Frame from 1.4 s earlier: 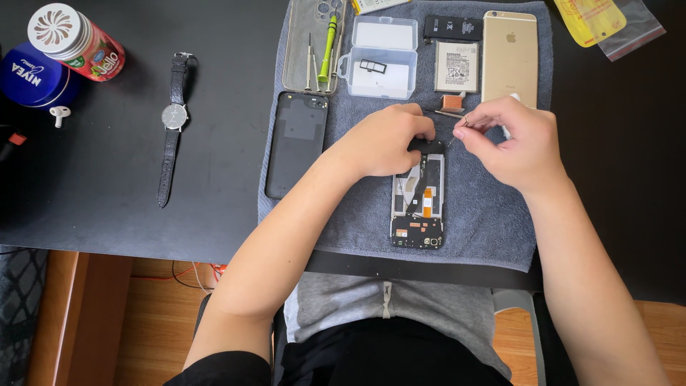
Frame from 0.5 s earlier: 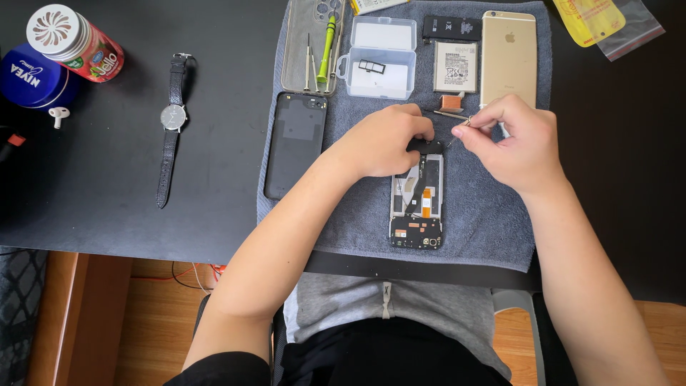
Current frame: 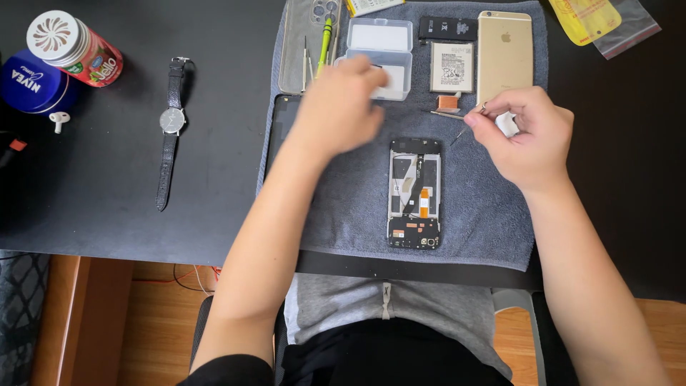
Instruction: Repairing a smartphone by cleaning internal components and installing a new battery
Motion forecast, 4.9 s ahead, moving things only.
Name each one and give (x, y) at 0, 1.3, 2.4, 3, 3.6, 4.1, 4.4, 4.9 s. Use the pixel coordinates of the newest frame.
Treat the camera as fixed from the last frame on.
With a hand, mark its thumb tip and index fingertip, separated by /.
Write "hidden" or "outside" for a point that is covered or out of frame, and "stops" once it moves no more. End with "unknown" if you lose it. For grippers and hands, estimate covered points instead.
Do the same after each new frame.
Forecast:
left hand: (372, 108)/(381, 86) (355, 82)/(350, 93) (343, 81)/(351, 86) (344, 78)/(361, 84) (342, 78)/(353, 88) (351, 73)/(362, 85) (373, 69)/(372, 85) (372, 69)/(379, 75)
right hand: (470, 115)/(491, 111) (463, 118)/(478, 113) (467, 118)/(476, 115) (467, 118)/(476, 115) (469, 118)/(477, 114) (469, 119)/(478, 114) (469, 117)/(478, 112) (472, 116)/(482, 109)

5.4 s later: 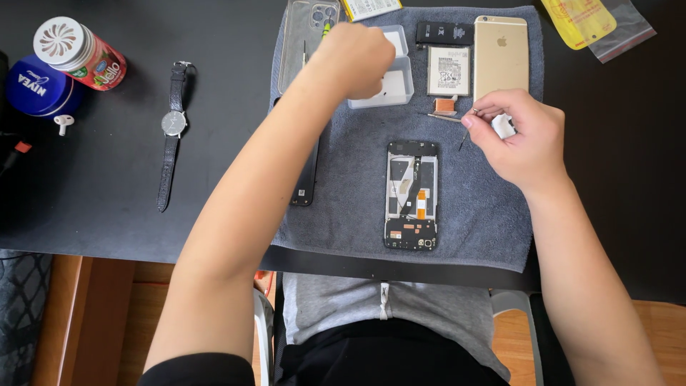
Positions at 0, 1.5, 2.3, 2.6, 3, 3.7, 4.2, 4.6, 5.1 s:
small silver screwdriver: (468, 128) (466, 124) (458, 126) (458, 127) (463, 121) (464, 122) (451, 122) stops
left hand: (370, 71)/(370, 69) (413, 134)/(426, 135) (410, 130)/(423, 127) (408, 133)/(415, 129) (415, 144)/(424, 136) (418, 156)/(438, 128) (423, 148)/(447, 115) (425, 150)/(454, 107) (426, 148)/(456, 102)
right hand: (468, 116)/(478, 109) (469, 111)/(485, 105) (461, 112)/(468, 111) (459, 113)/(466, 113) (472, 103)/(492, 99) (473, 106)/(498, 104) (461, 107)/(482, 106) (454, 103)/(477, 101) (449, 107)/(468, 103)

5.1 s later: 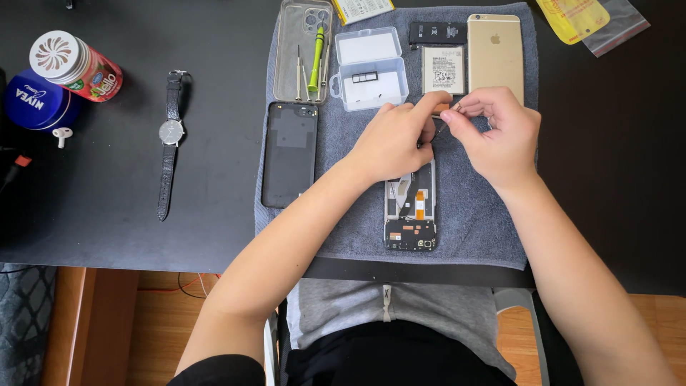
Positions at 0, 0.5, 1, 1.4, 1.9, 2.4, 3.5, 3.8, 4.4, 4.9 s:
left hand: (423, 148)/(451, 101) (423, 149)/(450, 101) (413, 141)/(435, 103) (411, 161)/(418, 135) (410, 156)/(414, 144) stops
right hand: (445, 106)/(463, 102) (448, 107)/(465, 104) (445, 110)/(460, 106) (446, 116)/(457, 111) (446, 118)/(452, 113) (450, 120)/(461, 115) (445, 119)/(450, 114) stops

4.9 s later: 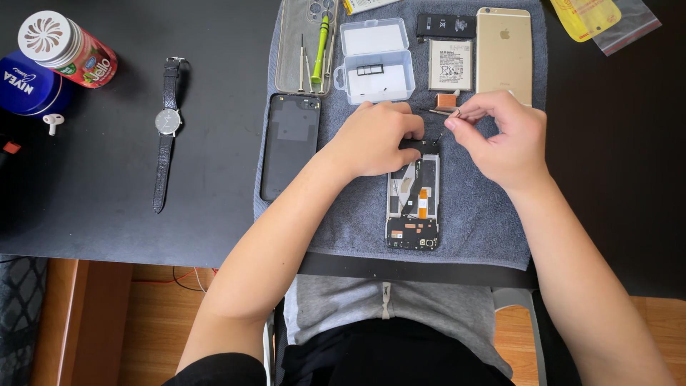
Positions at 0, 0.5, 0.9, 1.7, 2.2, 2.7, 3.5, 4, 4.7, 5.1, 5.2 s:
disassembled smartphone: (414, 195) (414, 195) (414, 195) (423, 181) (422, 181) (412, 168) (402, 170) stops
small silver screwdriver: (448, 124) (449, 125) (449, 123) (473, 163) (475, 166) (475, 166) hidden hidden hidden hidden hidden
white cleaning wipe: (511, 106) (511, 106) (511, 106) (511, 106) (514, 105) (518, 108) (430, 143) (415, 189) (424, 184) stops
left hand: (415, 152)/(419, 141) (415, 153)/(419, 141) (415, 153)/(419, 141) (386, 151)/(373, 128) (398, 210)/(427, 149) (395, 202)/(399, 139) (400, 201)/(411, 146) (393, 197)/(409, 144) (394, 197)/(410, 145) (395, 204)/(407, 147) (395, 204)/(407, 146)
right hand: (456, 114)/(463, 111) (454, 115)/(462, 112) (453, 110)/(462, 105) (457, 152)/(460, 144) (509, 120)/(517, 105) (516, 127)/(518, 109) (450, 151)/(443, 152) (436, 191)/(438, 199) (446, 187)/(444, 198) (446, 187)/(431, 192) (449, 184)/(434, 190)

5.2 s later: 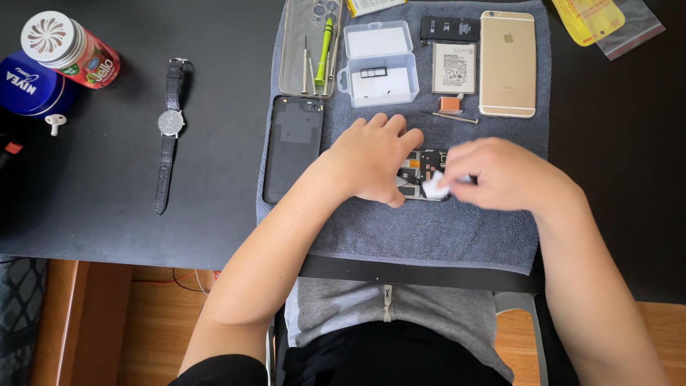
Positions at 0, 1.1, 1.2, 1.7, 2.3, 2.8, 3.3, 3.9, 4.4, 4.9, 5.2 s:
white cleaning wipe: (435, 187) (423, 185) (426, 156) (427, 189) (427, 164) (433, 183) (441, 153) (427, 179) (426, 199) (436, 199) (427, 182)
right hand: (452, 187)/(437, 193) (439, 185)/(441, 195) (441, 160)/(448, 171) (441, 190)/(439, 198) (440, 167)/(443, 176) (444, 183)/(441, 193) (458, 157)/(444, 156) (443, 181)/(430, 186) (440, 199)/(432, 206) (451, 197)/(435, 205) (443, 178)/(434, 188)

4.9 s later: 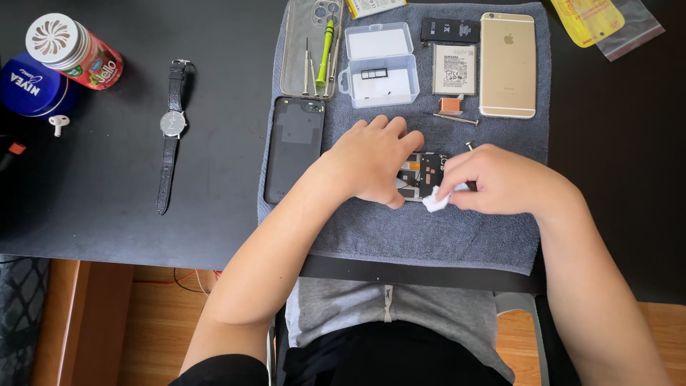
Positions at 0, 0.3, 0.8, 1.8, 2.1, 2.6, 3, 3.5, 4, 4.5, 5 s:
disassembled smartphone: (402, 177) (402, 177) (403, 177) (402, 177) (403, 177) (395, 195) (394, 196) (419, 178) (401, 165) stops
white cleaning wipe: (436, 199) (427, 182) (426, 190) (437, 170) (444, 177) (461, 120) (459, 120) (459, 121) (453, 141) (438, 152) (437, 154)
left hand: (396, 200)/(414, 149) (396, 200)/(414, 149) (395, 202)/(414, 150) (396, 208)/(410, 151) (398, 207)/(412, 152) (424, 163)/(399, 130) (411, 172)/(420, 150) (422, 185)/(421, 136) (403, 198)/(401, 139) (402, 197)/(414, 142) (403, 199)/(416, 144)
right hand: (451, 197)/(435, 205) (443, 178)/(434, 189) (438, 191)/(436, 196) (456, 169)/(439, 174) (458, 176)/(446, 180) (480, 122)/(466, 121) (477, 123)/(464, 122) (475, 125)/(462, 121) (464, 145)/(452, 143) (453, 154)/(440, 157) (455, 156)/(439, 159)

